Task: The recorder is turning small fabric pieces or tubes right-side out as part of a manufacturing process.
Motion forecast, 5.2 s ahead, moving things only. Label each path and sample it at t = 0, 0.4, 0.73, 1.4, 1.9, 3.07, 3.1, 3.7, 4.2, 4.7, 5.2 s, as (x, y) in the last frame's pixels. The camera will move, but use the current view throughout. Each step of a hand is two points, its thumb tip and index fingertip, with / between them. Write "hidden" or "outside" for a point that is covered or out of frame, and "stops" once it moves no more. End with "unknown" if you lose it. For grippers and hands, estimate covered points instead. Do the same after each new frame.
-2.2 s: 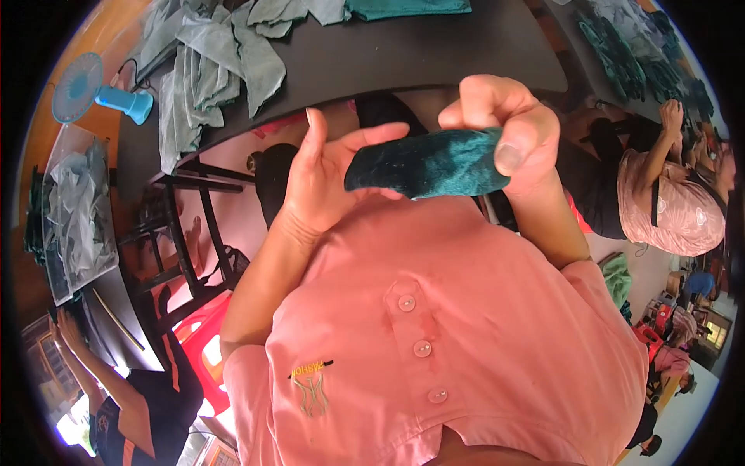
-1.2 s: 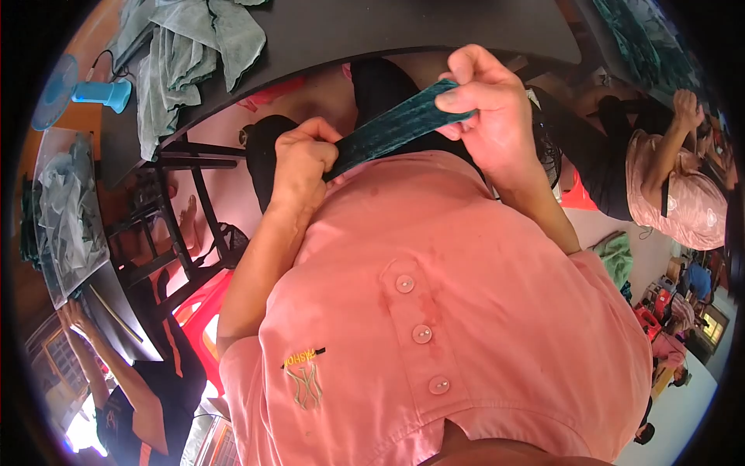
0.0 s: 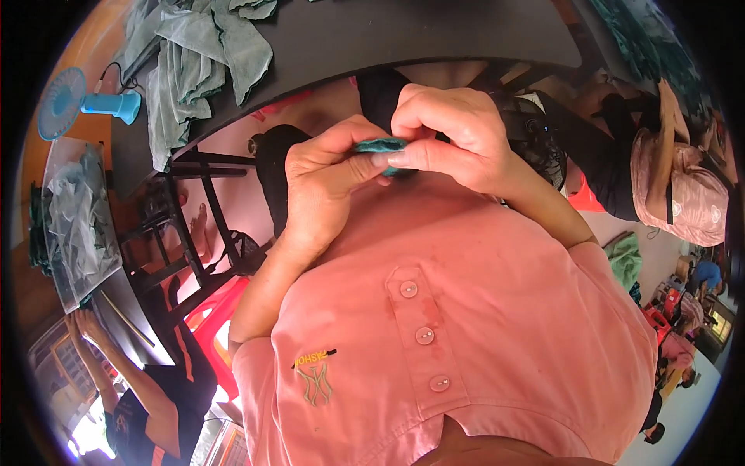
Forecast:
dark teal velvet fabric strip: (382, 148) (389, 135) (383, 148) outside hidden hidden hidden hidden hidden hidden hidden
fabric tube with grey backing and teal velvet face: outside outside outside outside outside (336, 37) (336, 39) (323, 69) (325, 71) (340, 78) (362, 72)
left hand: (388, 153)/(394, 147) (382, 146)/(382, 129) (363, 144)/(368, 125) outside (323, 44)/(330, 22) (313, 66)/(320, 44) (312, 71)/(319, 47) (315, 58)/(316, 59) (317, 62)/(322, 69) (325, 76)/(331, 79) (361, 76)/(351, 77)
right hand: (397, 158)/(412, 139) (405, 141)/(416, 128) (399, 169)/(390, 148) outside outside (347, 30)/(342, 39) (344, 30)/(341, 40) (337, 46)/(334, 57) (340, 56)/(334, 65) (364, 67)/(358, 80) (386, 66)/(377, 74)

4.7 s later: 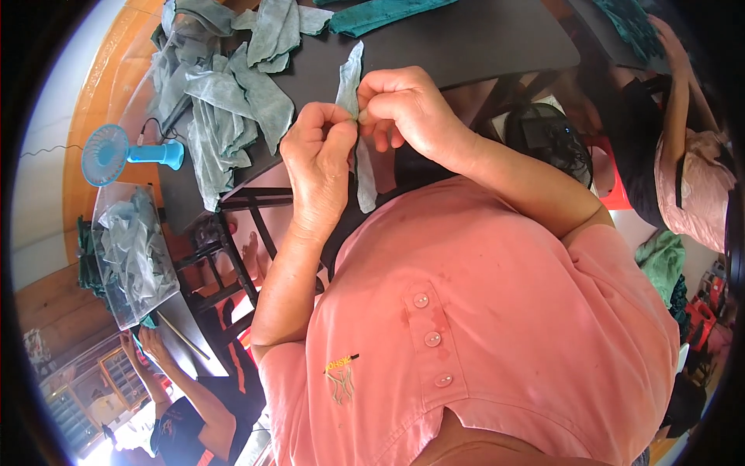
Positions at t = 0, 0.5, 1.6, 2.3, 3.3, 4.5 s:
fabric tube with grey backing and teal velvet face: (356, 121) (375, 114) (395, 121) (417, 116) (425, 137) (376, 95)
left hand: (341, 124)/(347, 126) (372, 120)/(363, 122) (377, 135)/(379, 134) (395, 134)/(397, 120) (413, 158)/(416, 142) (389, 114)/(379, 99)
right hand: (372, 113)/(370, 124) (391, 108)/(385, 116) (414, 134)/(427, 141) (428, 128)/(448, 140) (413, 112)/(414, 99) (406, 147)/(422, 128)

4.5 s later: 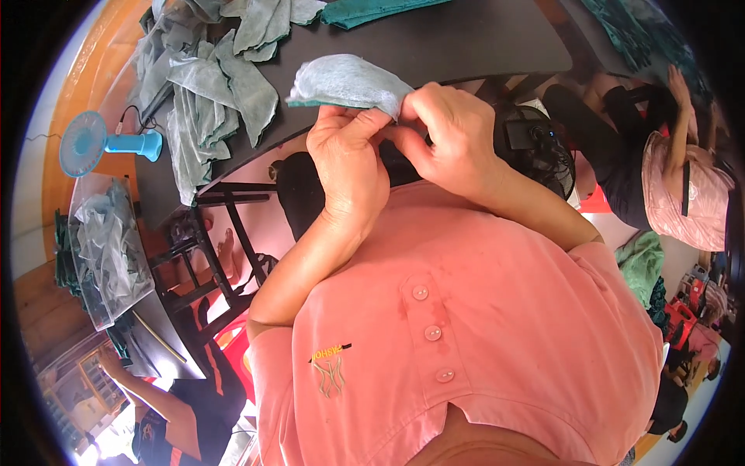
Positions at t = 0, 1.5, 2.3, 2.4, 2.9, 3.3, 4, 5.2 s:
fabric tube with grey backing and teal velvet face: (367, 89) (379, 138) (390, 96) (392, 95) (403, 104) (409, 117) (413, 117) (401, 105)
left hand: (379, 108)/(370, 92) (392, 233)/(381, 224) (368, 97)/(373, 94) (376, 92)/(383, 94) (390, 108)/(397, 108) (395, 110)/(406, 110) (403, 117)/(411, 117) (390, 131)/(394, 128)
right hand: (394, 143)/(412, 124) (402, 127)/(421, 124) (400, 120)/(423, 112) (403, 123)/(415, 115) (414, 140)/(420, 134) (408, 122)/(421, 117) (421, 122)/(414, 107) (413, 129)/(419, 111)

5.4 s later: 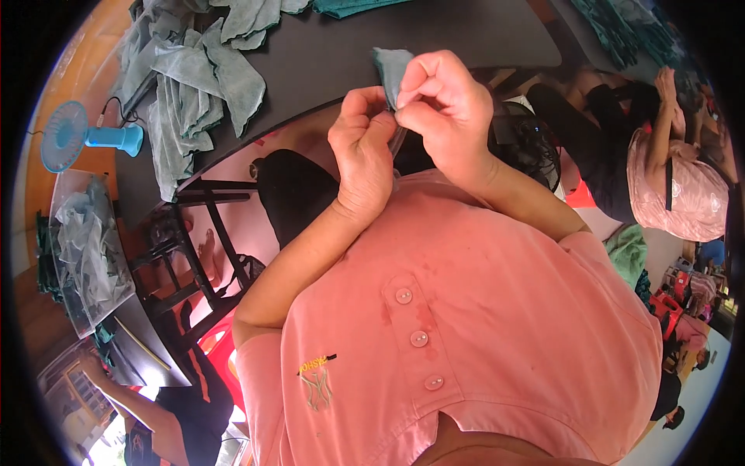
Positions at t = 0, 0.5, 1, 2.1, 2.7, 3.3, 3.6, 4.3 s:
fabric tube with grey backing and teal velvet face: (391, 93) (403, 132) (376, 123) (361, 109) (361, 115) (382, 132) (374, 121) (368, 122)
left hand: (388, 114)/(392, 102) (380, 123)/(385, 115) (362, 113)/(373, 92) (346, 114)/(358, 94) (342, 115)/(354, 88) (371, 131)/(393, 98) (358, 120)/(374, 94) (353, 120)/(372, 98)
right hand: (409, 105)/(411, 86) (387, 104)/(379, 90) (360, 64)/(377, 56) (377, 117)/(388, 110) (385, 114)/(389, 98) (402, 122)/(402, 115) (402, 130)/(403, 121) (394, 116)/(397, 112)

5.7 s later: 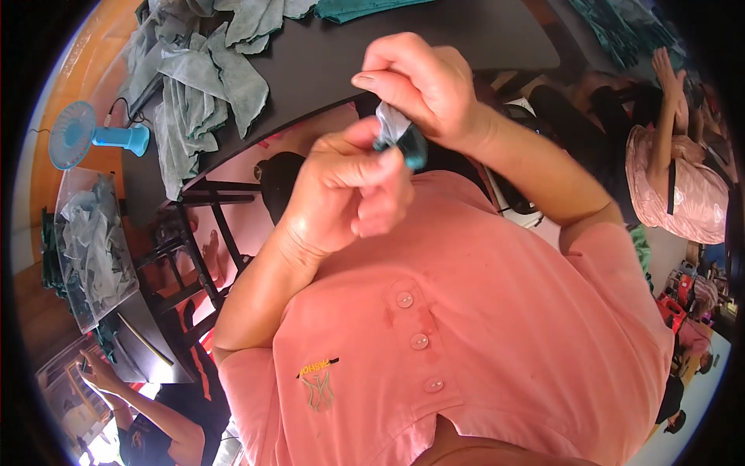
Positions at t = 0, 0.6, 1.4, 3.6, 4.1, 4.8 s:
fabric tube with grey backing and teal velvet face: (398, 134) (336, 107) (344, 119) (346, 168) (448, 109) (377, 82)
left hand: (396, 148)/(397, 159) (301, 115)/(392, 191) (287, 114)/(351, 201) (386, 200)/(391, 191) (360, 171)/(369, 145) (384, 86)/(377, 79)
right hand: (358, 85)/(375, 69) (461, 158)/(443, 116) (389, 139)/(398, 120) (418, 140)/(417, 140) (469, 132)/(500, 114) (427, 112)/(454, 115)

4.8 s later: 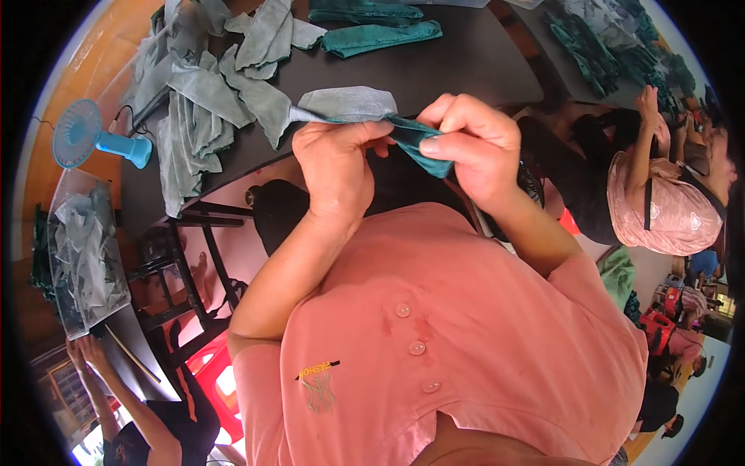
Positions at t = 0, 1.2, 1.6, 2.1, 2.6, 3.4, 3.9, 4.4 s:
fabric tube with grey backing and teal velvet face: (378, 120) (386, 125) (386, 146) (386, 148) (389, 156) (372, 148) (402, 150) (397, 145)
left hand: (384, 123)/(378, 117) (369, 133)/(372, 119) (376, 155)/(385, 134) (368, 150)/(389, 136) (382, 156)/(389, 137) (367, 143)/(372, 138) (396, 143)/(393, 133) (397, 131)/(389, 121)
right hand: (422, 150)/(446, 153) (402, 144)/(410, 143) (402, 158)/(405, 154) (401, 170)/(403, 166) (411, 146)/(408, 148) (390, 157)/(391, 140) (400, 120)/(397, 102) (399, 104)/(383, 112)

